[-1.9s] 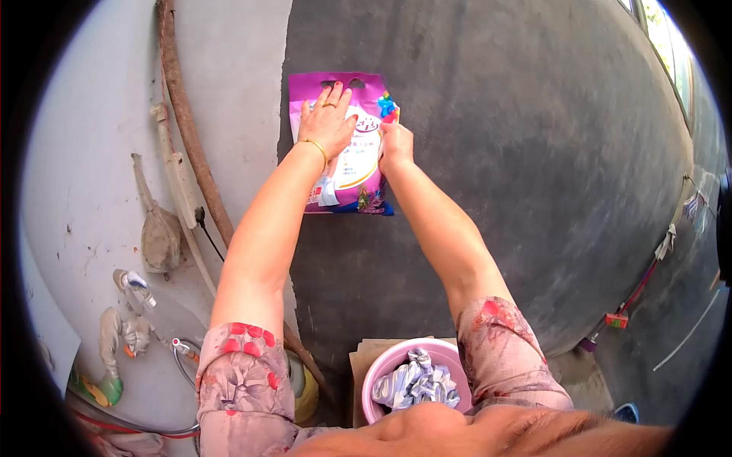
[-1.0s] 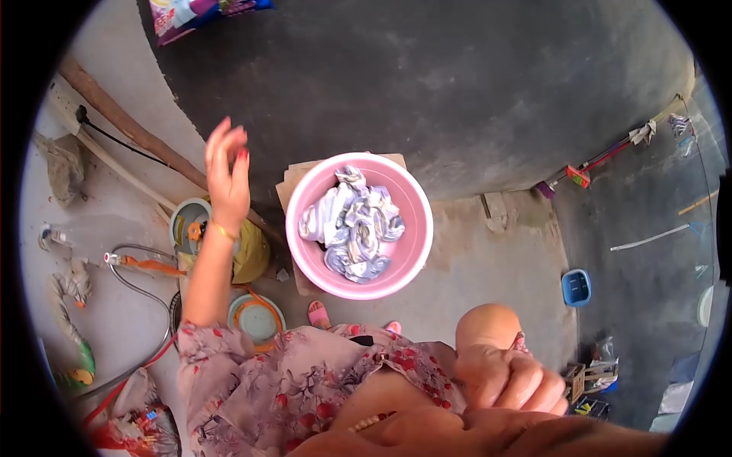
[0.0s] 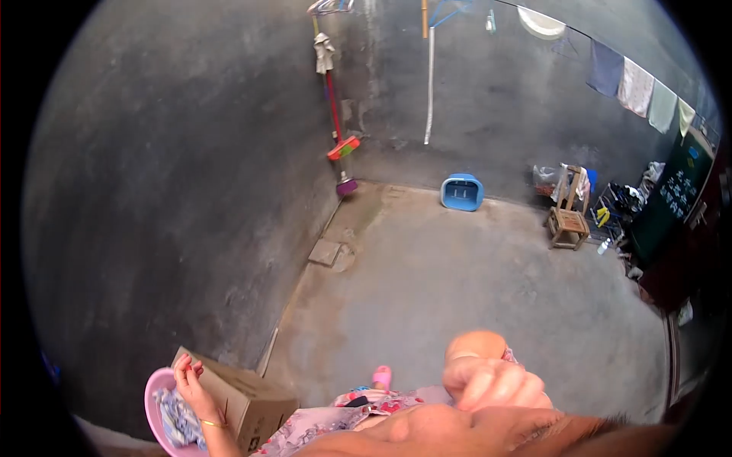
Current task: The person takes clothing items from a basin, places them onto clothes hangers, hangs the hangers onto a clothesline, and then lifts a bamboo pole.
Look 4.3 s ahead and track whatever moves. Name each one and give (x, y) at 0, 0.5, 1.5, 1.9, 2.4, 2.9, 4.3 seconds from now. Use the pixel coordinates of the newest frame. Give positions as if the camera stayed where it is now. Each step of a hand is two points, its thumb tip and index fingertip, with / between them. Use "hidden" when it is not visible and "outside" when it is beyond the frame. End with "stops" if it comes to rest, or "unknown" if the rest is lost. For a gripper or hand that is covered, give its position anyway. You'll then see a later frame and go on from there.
white fabric strap: (431, 87) (431, 87) (431, 87) (431, 87) (428, 75) (442, 71) (468, 89)
left hand: (187, 367)/(189, 359) (330, 203)/(334, 197) (440, 62)/(441, 59) (432, 32)/(428, 28) (433, 23)/(431, 22) (437, 25)/(434, 27) (459, 59)/(463, 52)
right hand: (495, 429)/(489, 427) (501, 299)/(501, 301) (487, 100)/(484, 98) (445, 44)/(447, 40) (432, 32)/(432, 33) (444, 36)/(443, 36) (466, 59)/(466, 61)

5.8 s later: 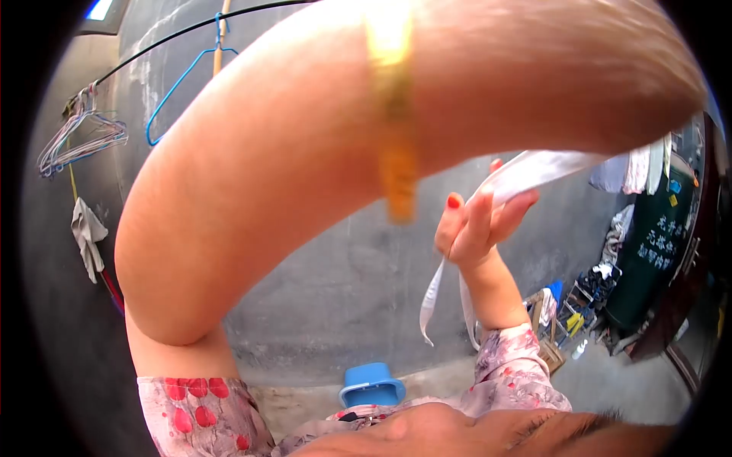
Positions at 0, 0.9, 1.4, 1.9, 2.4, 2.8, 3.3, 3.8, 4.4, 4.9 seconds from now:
white fabric strap: (520, 177) (451, 119) (468, 121) stops
blue clothes hanger: (189, 82) (189, 82) (189, 82) (270, 91) (253, 82) (231, 70) (292, 395) hidden hidden hidden
left hand: (605, 36)/(613, 28) (165, 51)/(158, 41) (183, 53)/(192, 74) (258, 111)/(258, 120) (226, 103)/(234, 103) (214, 108)/(219, 106) outside/(307, 456) unknown
right hand: (463, 193)/(482, 188) (410, 20)/(410, 0) (476, 243)/(465, 214) (474, 379)/(465, 361) (465, 346)/(456, 332) (452, 327)/(443, 317) (359, 424)/(334, 390) unknown

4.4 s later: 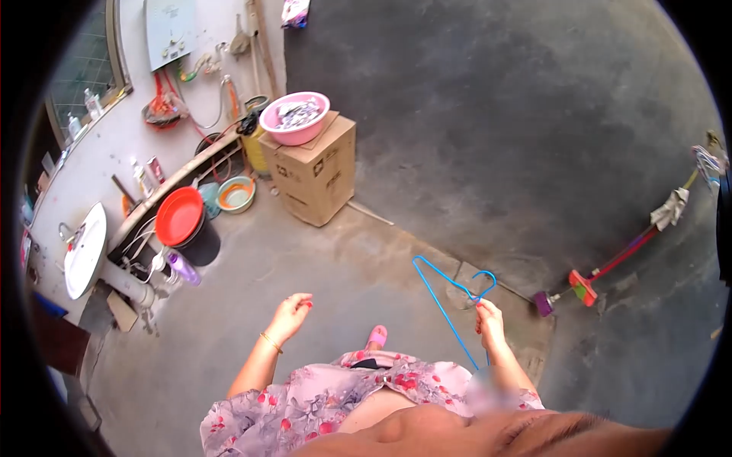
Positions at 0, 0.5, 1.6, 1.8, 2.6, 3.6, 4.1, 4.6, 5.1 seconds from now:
blue clothes hanger: (455, 304) (432, 245) (372, 164) (371, 165) (390, 140) (536, 180) (532, 193) (490, 210) (474, 169)
purple and white checkered shorts: (299, 114) (299, 114) (305, 120) (306, 124) (313, 59) (470, 168) (491, 183) (449, 187) (455, 168)
left hand: (307, 306)/(310, 297) (289, 221)/(291, 216) (300, 112)/(297, 111) (302, 115)/(299, 117) (317, 36)/(320, 36) (461, 108)/(464, 110) (463, 110)/(463, 116) (484, 123)/(483, 129) (492, 132)/(489, 137)
right hand: (479, 305)/(473, 301) (452, 249)/(449, 248) (382, 175)/(384, 178) (380, 178)/(382, 179) (404, 150)/(405, 151) (546, 168)/(547, 169) (560, 191)/(563, 198) (503, 210)/(509, 214) (485, 201)/(490, 186)

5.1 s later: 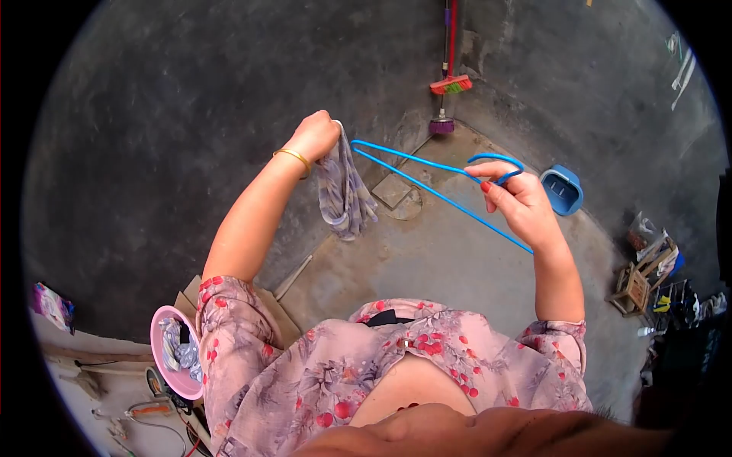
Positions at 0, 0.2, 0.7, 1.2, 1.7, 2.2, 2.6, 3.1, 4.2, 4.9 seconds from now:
blue clothes hanger: (455, 183) (438, 188) (479, 170) (511, 138) (468, 99) (460, 142) (467, 138) (501, 131) (558, 173) (611, 159)
purple and white checkered shorts: (343, 189) (349, 182) (387, 198) (388, 183) (381, 173) (419, 211) (429, 211) (484, 212) (514, 250) (520, 237)
left hand: (333, 124)/(329, 130) (351, 117)/(343, 123) (432, 131)/(423, 126) (453, 101)/(454, 96) (381, 77)/(387, 72) (394, 139)/(399, 134) (391, 130)/(403, 110) (423, 181)/(436, 173) (517, 167)/(509, 159) (563, 139)/(564, 133)
right hand: (489, 188)/(472, 173) (462, 186)/(447, 176) (497, 144)/(479, 140) (477, 207)/(475, 180) (495, 212)/(484, 196) (538, 213)/(533, 199) (553, 199)/(547, 181) (591, 207)/(584, 198) (659, 311)/(657, 309) (663, 291)/(666, 279)

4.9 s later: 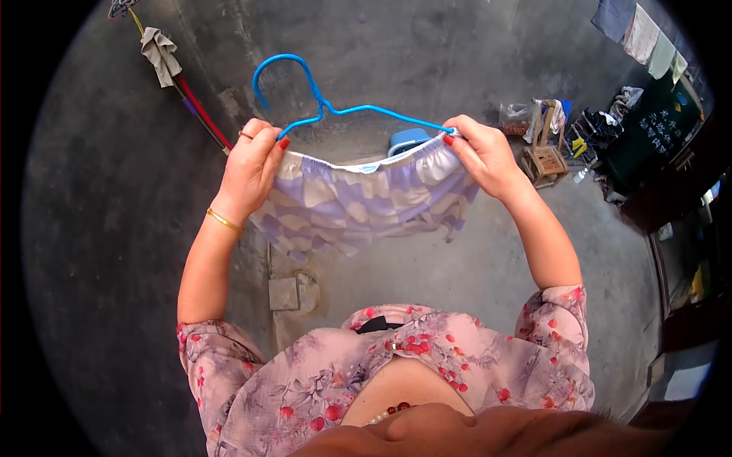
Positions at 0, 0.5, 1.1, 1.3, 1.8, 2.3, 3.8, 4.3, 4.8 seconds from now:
blue clothes hanger: (337, 117) (339, 121) outside outside outside outside outside hidden hidden
purple and white checkered shorts: (364, 203) (361, 206) (420, 39) outside outside outside stops
purple clothes hanger: hidden outside outside outside outside outside (585, 4) (482, 161) (581, 299)
left hand: (285, 143)/(283, 140) (264, 145)/(265, 141) (271, 121)/(274, 109) (275, 162)/(277, 156) (261, 150)/(264, 148) (309, 105)/(314, 105) (418, 214)/(421, 212) (475, 305)/(470, 300) (554, 389)/(539, 404)
right hand: (449, 140)/(445, 132) (452, 171)/(439, 167) outside outside outside outside (580, 21)/(579, 19) (516, 181)/(508, 185) (564, 252)/(558, 263)

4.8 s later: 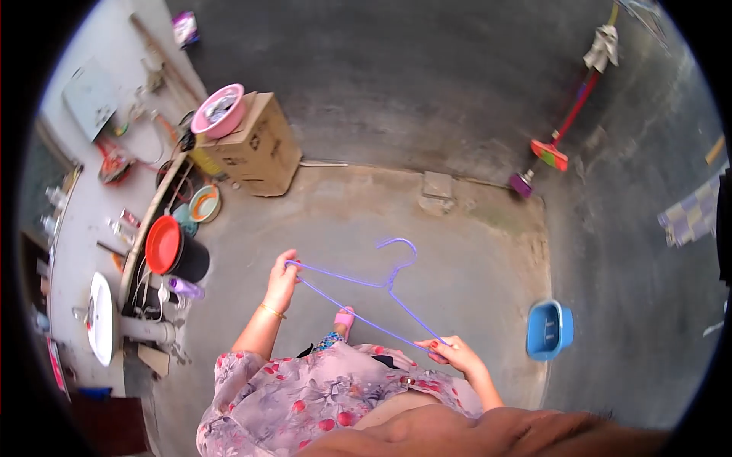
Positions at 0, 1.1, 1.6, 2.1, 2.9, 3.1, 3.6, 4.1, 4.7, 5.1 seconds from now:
purple clothes hanger: (377, 299) (224, 189) (256, 126) (264, 110) (260, 100) (256, 84) (210, 49) (191, 54) (262, 14) (290, 8)
blue-gray patterned shorts: hidden (215, 113) (215, 113) (215, 113) (217, 111) (201, 90) (189, 59) (189, 50) (232, 29) (260, 29)
left hand: (298, 266)/(294, 252) (170, 218)/(175, 213) (160, 173)/(163, 171) (194, 112)/(197, 111) (212, 105)/(212, 106) (195, 78)/(197, 78) (185, 42)/(189, 39) (182, 22)/(185, 20) (208, 19)/(210, 19) (238, 25)/(246, 24)
right hand: (430, 341)/(418, 343) (241, 183)/(239, 187) (271, 126)/(270, 129) (275, 107)/(273, 109) (258, 89)/(260, 91) (255, 71)/(256, 75) (219, 53)/(219, 51) (196, 63)/(197, 62) (246, 2)/outside (270, 0)/outside

